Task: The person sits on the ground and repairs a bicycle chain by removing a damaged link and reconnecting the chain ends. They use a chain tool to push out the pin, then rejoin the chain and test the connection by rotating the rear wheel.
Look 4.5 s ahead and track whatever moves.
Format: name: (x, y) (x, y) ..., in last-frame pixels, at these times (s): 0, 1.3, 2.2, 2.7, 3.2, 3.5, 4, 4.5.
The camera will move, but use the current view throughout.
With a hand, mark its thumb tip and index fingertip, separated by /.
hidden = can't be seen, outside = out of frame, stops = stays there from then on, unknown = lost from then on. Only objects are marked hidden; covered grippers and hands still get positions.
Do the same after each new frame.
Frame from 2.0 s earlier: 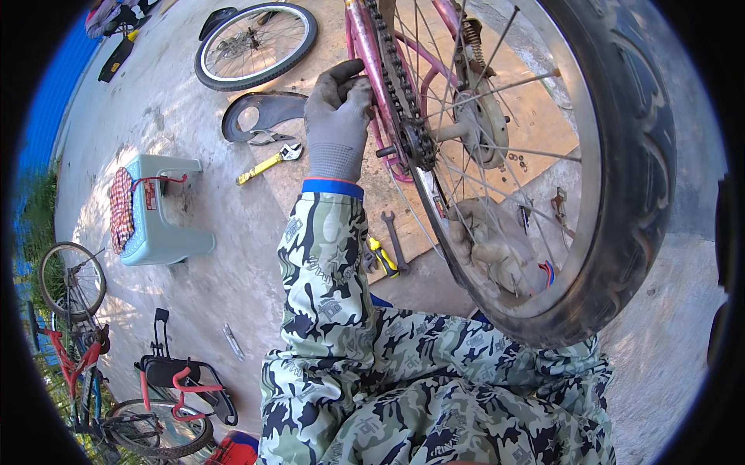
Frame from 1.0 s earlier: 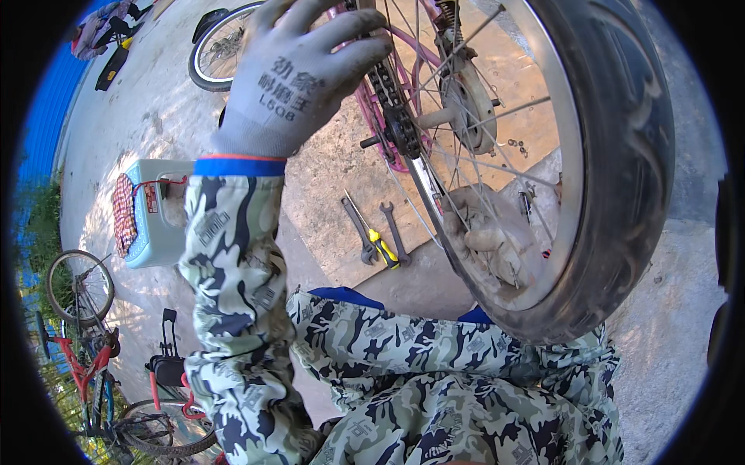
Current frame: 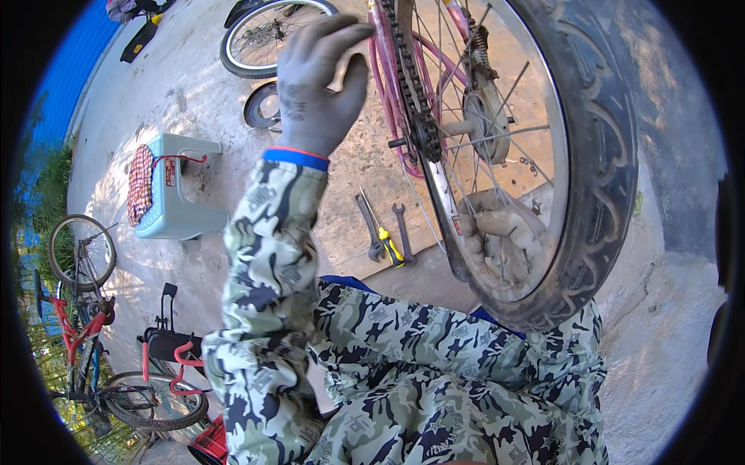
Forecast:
bicycle rear wheel with patterned black tire: (489, 126) (510, 128) (511, 129) (480, 115) (467, 102) (461, 104) (423, 113) (391, 116)
dark metal bicycle chain: (407, 70) (499, 50) (495, 57) (438, 62) (391, 49) (369, 32) outside outside
left hand: (363, 53)/(371, 23) (423, 123)/(435, 102) (422, 109)/(433, 93) (401, 123)/(420, 98) (387, 113)/(395, 81) (377, 112)/(386, 80) outside outside
right hand: (482, 223)/(470, 209) (527, 194)/(499, 212) (566, 184)/(524, 214) (551, 144)/(495, 184) (506, 125)/(455, 160) (505, 132)/(458, 158) (466, 154)/(437, 180) (441, 174)/(420, 202)

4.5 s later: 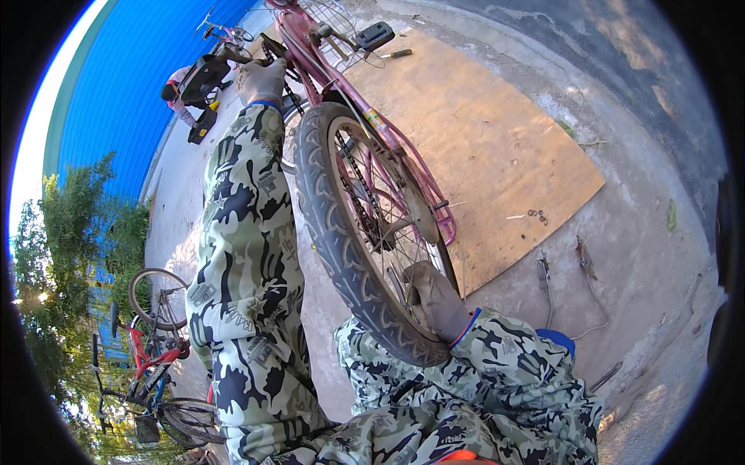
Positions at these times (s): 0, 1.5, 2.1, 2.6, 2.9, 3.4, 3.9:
bicycle rear wheel with patterned black tire: (375, 227) (388, 220) (443, 211) (451, 213) stops
dark metal bicycle chain: (293, 99) (305, 106) (356, 186) (383, 188) (382, 183) (372, 196) (385, 200)
left hand: (284, 57)/(265, 69) (299, 81)/(303, 95) (336, 199)/(336, 191) (398, 200)/(380, 200) (396, 196)/(380, 195) (383, 207)/(378, 213) (407, 237)/(385, 215)
right hand: (412, 264)/(406, 283) (405, 282)/(391, 257) (429, 268)/(423, 256) (431, 258)/(421, 244) (435, 261)/(424, 246) (433, 255)/(423, 240) (436, 255)/(427, 238)

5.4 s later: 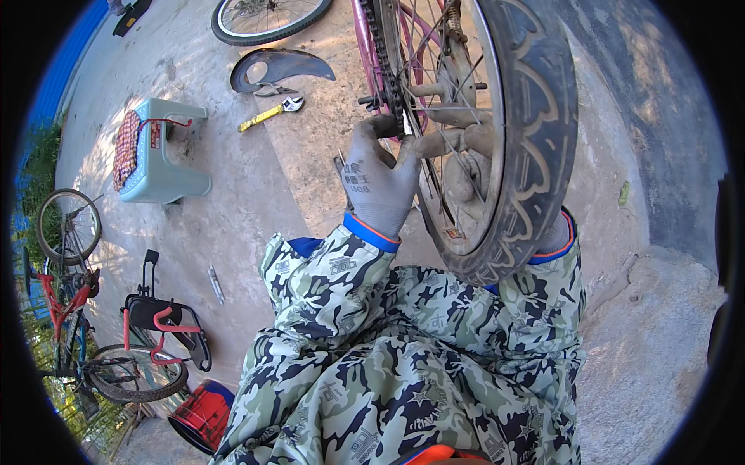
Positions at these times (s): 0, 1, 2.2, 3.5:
bicycle rear wheel with patterned black tire: (475, 99) (467, 86) outside outside
dark metal bicycle chain: (384, 64) (381, 54) (370, 81) (370, 81)
left hand: (422, 142)/(389, 124) (392, 122)/(388, 125) (303, 154)/(344, 154) unknown
right hand: (472, 148)/(451, 117) (488, 140)/(454, 119) (564, 162)/(541, 176) outside

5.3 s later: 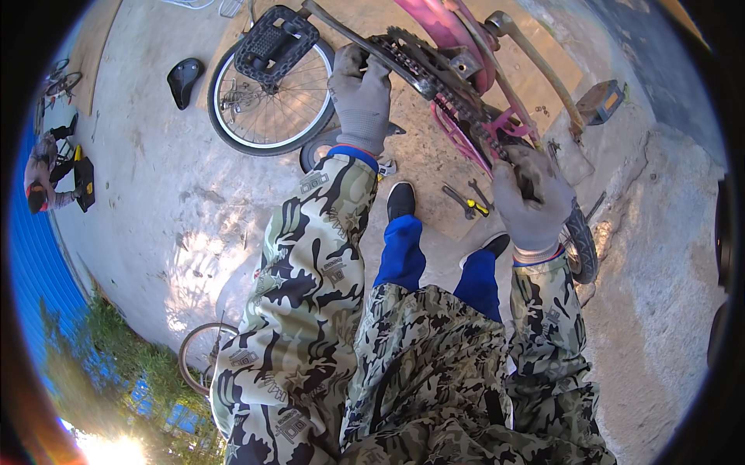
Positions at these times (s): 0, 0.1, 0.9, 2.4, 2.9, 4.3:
dark metal bicycle chain: (448, 99) (449, 99) (447, 107) (436, 116) stops
left hand: (377, 53)/(379, 50) (377, 53)/(378, 47) (375, 54)/(379, 49) (384, 73)/(385, 48) (369, 72)/(374, 45) (371, 31)/(364, 9)
right hand: (503, 163)/(512, 154) (505, 166)/(513, 155) (494, 158)/(504, 143) (485, 159)/(495, 142) (491, 162)/(499, 144) (314, 80)/(294, 65)

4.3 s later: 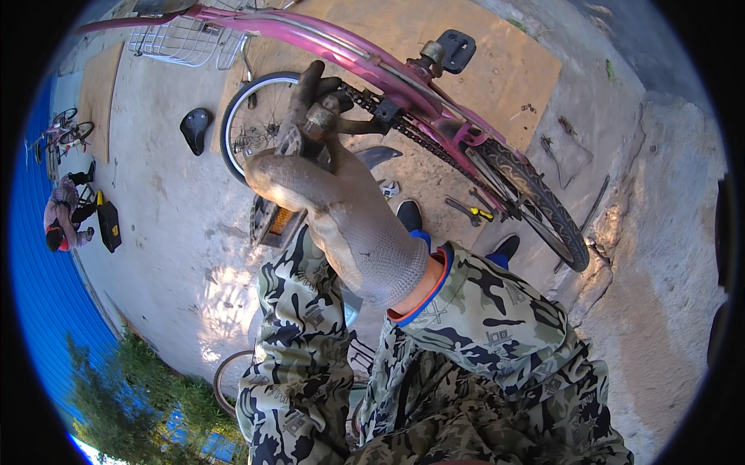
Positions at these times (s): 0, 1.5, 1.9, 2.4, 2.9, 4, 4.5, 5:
bicycle rear wheel with patterned black tire: (526, 200) (526, 200) (526, 200) (526, 200) (388, 108) (417, 134) (401, 137) (398, 146)
dark metal bicycle chain: (419, 137) (301, 94) (301, 94) (301, 94) (301, 94) (301, 94) (354, 127) (348, 119)
bicycle crank with black pedals: (372, 114) (314, 88) (269, 123) (269, 123) (269, 123) (269, 123) hidden hidden
left hand: (333, 84)/(325, 62) (335, 196)/(343, 210) (308, 180)/(333, 168) (341, 172)/(357, 171) (334, 169)/(343, 167) (380, 154)/(366, 143) (369, 144)/(361, 137) (350, 122)/(354, 127)
right hand: (274, 177)/(266, 152) (393, 163)/(393, 161) (391, 224)/(396, 233) (500, 136)/(502, 128) (461, 195)/(461, 152) (457, 191)/(455, 144) (456, 194)/(458, 149) (456, 188)/(460, 143)

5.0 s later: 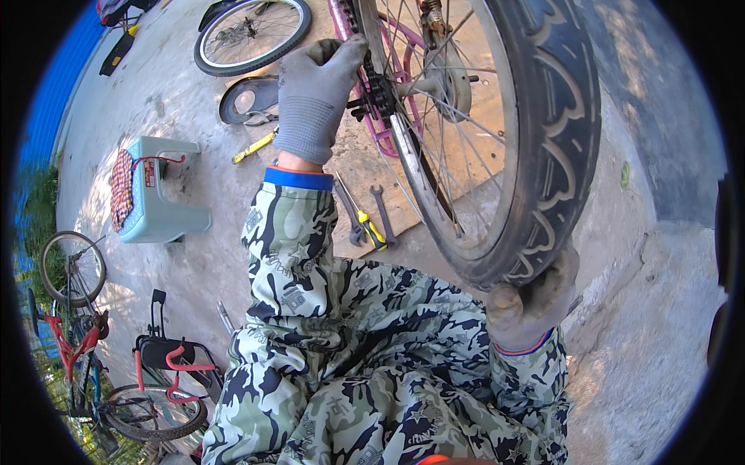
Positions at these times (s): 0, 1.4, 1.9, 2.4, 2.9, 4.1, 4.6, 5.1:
bicycle rear wheel with patterned black tire: (466, 91) (472, 97) (472, 95) (476, 97) (477, 98) (458, 91) (447, 94) (460, 94)
dark metal bicycle chain: (359, 44) (373, 60) (372, 55) (365, 52) (364, 50) outside stops
left hand: (361, 39)/(357, 60) (377, 61)/(374, 75) (369, 46)/(369, 57) (349, 30)/(351, 39) (336, 23)/(343, 18) (289, 74)/(287, 67) (266, 76)/(294, 80) (245, 113)/(394, 62)
right hand: (478, 304)/(544, 220) (503, 303)/(544, 242) (511, 336)/(582, 227) (479, 305)/(539, 234) (483, 319)/(547, 235) (489, 307)/(550, 217) (463, 304)/(518, 219) (474, 302)/(534, 215)

